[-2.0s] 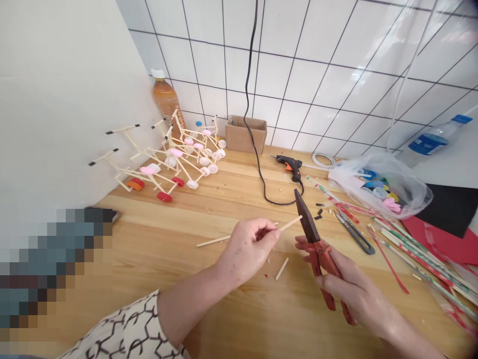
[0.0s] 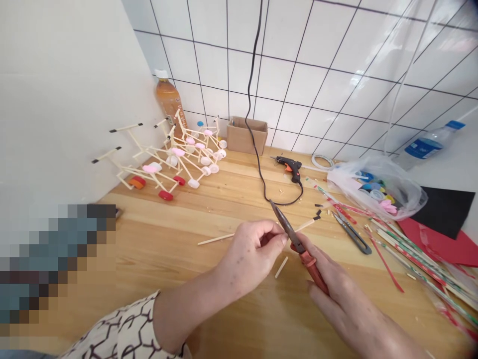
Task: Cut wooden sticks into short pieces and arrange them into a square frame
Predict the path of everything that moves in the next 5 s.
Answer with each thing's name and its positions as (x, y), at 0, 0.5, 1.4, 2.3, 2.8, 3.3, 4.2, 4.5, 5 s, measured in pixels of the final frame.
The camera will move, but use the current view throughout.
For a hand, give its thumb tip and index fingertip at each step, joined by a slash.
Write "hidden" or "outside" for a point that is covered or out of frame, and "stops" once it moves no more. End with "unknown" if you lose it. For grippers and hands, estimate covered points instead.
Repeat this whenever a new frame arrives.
red-handled pliers: (302, 253) (302, 256) (299, 254) (305, 266) (307, 285) (307, 281) (350, 264) (346, 261) (346, 261)
medium wooden stick: (287, 237) (286, 238) (278, 234) (279, 241) (277, 246) (262, 248) (234, 251) (235, 256) (231, 262)
left hand: (287, 237)/(289, 250) (289, 238)/(289, 254) (282, 236)/(276, 251) (276, 241)/(278, 253) (275, 245)/(281, 253) (273, 246)/(276, 255) (280, 252)/(278, 261) (284, 255)/(281, 264) (283, 252)/(280, 259)
right hand: (312, 283)/(294, 236) (309, 282)/(291, 240) (304, 280)/(297, 272) (311, 292)/(308, 280) (311, 305)/(307, 288) (313, 307)/(304, 288) (337, 274)/(342, 264) (390, 211)/(383, 213) (380, 200)/(372, 202)

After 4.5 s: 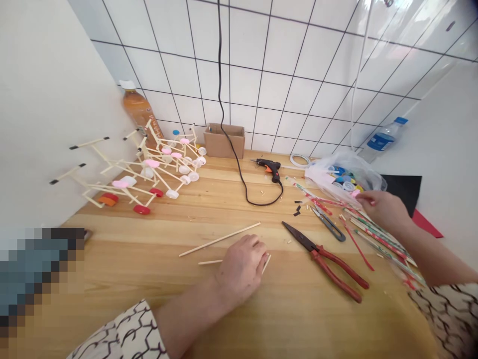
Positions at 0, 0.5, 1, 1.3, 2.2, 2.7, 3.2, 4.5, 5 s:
medium wooden stick: (220, 261) (216, 268) (215, 261) (219, 251) (240, 257) hidden hidden hidden hidden
long wooden stick: (220, 239) (220, 239) (220, 239) (220, 239) (222, 238) (261, 238) (263, 240) (265, 245) (264, 247)
short wooden stick piece: hidden hidden (359, 177) (326, 210) (271, 239) (274, 238) (275, 238) (276, 244) (274, 247)
left hand: (267, 253)/(265, 262) (266, 250)/(264, 257) (263, 246)/(261, 253) (263, 242)/(266, 248) (243, 229)/(244, 233) (259, 236)/(264, 241) (266, 241)/(272, 249) (264, 248)/(266, 258) (264, 248)/(264, 258)
right hand: (358, 200)/(354, 202) (351, 191)/(345, 193) (356, 180)/(356, 181) (324, 209)/(324, 208) (270, 238)/(270, 237) (275, 237)/(275, 238) (275, 239)/(275, 240) (276, 244)/(275, 251) (279, 244)/(276, 255)

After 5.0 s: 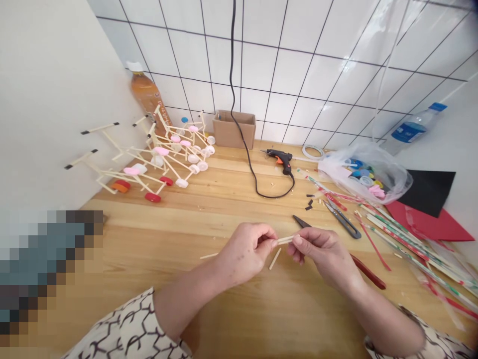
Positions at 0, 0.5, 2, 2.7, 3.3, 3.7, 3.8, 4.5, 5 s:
long wooden stick: (276, 241) (278, 244) (266, 209) (302, 215) (323, 224) (320, 216) stops
left hand: (275, 242)/(275, 252) (278, 246)/(277, 255) (279, 249)/(284, 253) (276, 237)/(280, 232) (278, 239)/(283, 238) (283, 240)/(285, 251) (282, 239)/(283, 251) (285, 242)/(281, 253) (290, 241)/(288, 249)
right hand: (292, 238)/(288, 250) (291, 240)/(292, 253) (279, 253)/(276, 258) (286, 237)/(282, 240) (283, 240)/(279, 242) (287, 238)/(287, 240) (287, 238)/(287, 241) (286, 240)/(286, 244) (291, 236)/(293, 242)

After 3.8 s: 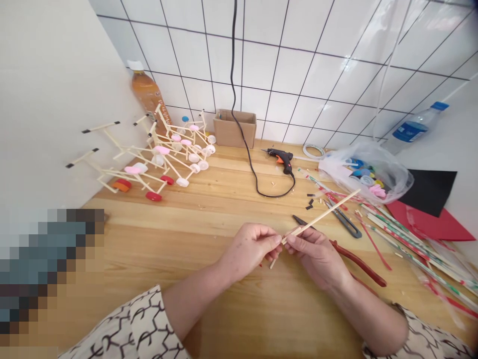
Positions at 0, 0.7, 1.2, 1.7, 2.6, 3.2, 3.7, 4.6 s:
long wooden stick: (322, 215) (321, 214) (319, 216) (317, 216) (325, 213) (324, 214) (325, 212) (304, 211)
short wooden stick piece: (290, 237) (293, 236) (293, 237) (296, 237) (293, 238) (289, 242) (297, 234) (260, 218)
left hand: (283, 238)/(283, 250) (286, 241)/(282, 252) (290, 240)/(288, 248) (294, 248)/(289, 252) (290, 248)/(284, 253) (288, 248)/(282, 254) (292, 244)/(293, 250) (262, 223)/(258, 230)
right hand: (288, 237)/(288, 240) (287, 239)/(287, 243) (292, 235)/(293, 241) (293, 239)/(294, 243) (288, 240)/(289, 246) (296, 233)/(295, 236) (289, 238)/(288, 244) (288, 230)/(299, 244)

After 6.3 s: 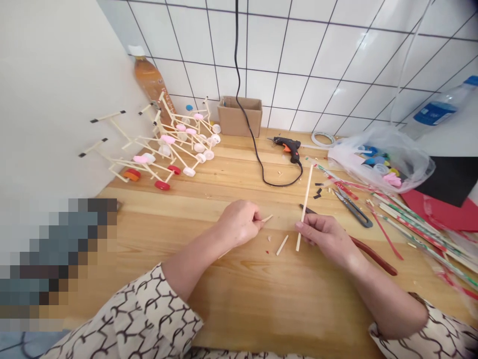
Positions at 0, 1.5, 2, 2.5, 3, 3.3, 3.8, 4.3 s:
medium wooden stick: (263, 221) hidden hidden (246, 237) (266, 220) (266, 218) (264, 218) (256, 214)
long wooden stick: (305, 205) (309, 220) (308, 219) (323, 204) (320, 205) (317, 207) (324, 201) (322, 194)
short wooden stick piece: hidden (294, 241) (295, 243) (301, 231) (299, 233) (298, 235) (298, 231) (300, 226)
left hand: (262, 223)/(260, 228) (304, 241)/(299, 247) (307, 246)/(294, 250) (258, 234)/(251, 229) (270, 214)/(264, 217) (272, 206)/(265, 213) (270, 208)/(263, 211) (261, 210)/(257, 212)
right hand: (295, 224)/(306, 238) (302, 230)/(300, 235) (298, 234)/(300, 242) (304, 223)/(305, 227) (302, 224)/(303, 228) stops

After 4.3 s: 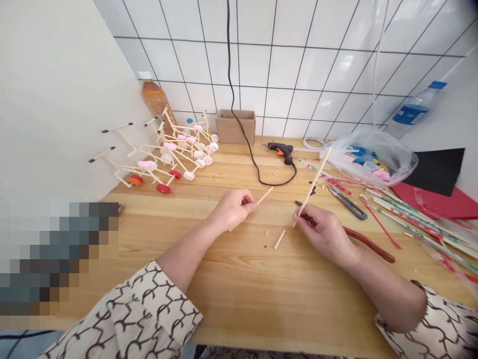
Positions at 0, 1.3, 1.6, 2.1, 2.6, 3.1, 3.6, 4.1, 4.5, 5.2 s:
red-handled pliers: (346, 230) (346, 230) (346, 230) (346, 230) (346, 230) (346, 230) (346, 230) (346, 230) (333, 227) (337, 218)
long wooden stick: (313, 186) (320, 190) (316, 195) (310, 199) (313, 196) (316, 198) (316, 197) (313, 196) (286, 182) (282, 178)
left hand: (257, 206)/(254, 209) (284, 225)/(284, 235) (294, 228)/(294, 241) (297, 229)/(296, 242) (293, 235)/(288, 249) (292, 237)/(286, 251) (296, 230)/(298, 237) (289, 227)/(290, 239) (278, 209)/(276, 216) (271, 204)/(272, 212)
right hand: (296, 218)/(296, 224) (294, 216)/(295, 220) (294, 216)/(294, 221) (293, 219)/(293, 223) (290, 221)/(292, 226) (293, 218)/(293, 223) (290, 222)/(291, 227) (290, 221)/(289, 225) (330, 236)/(338, 237) (340, 227)/(345, 229)

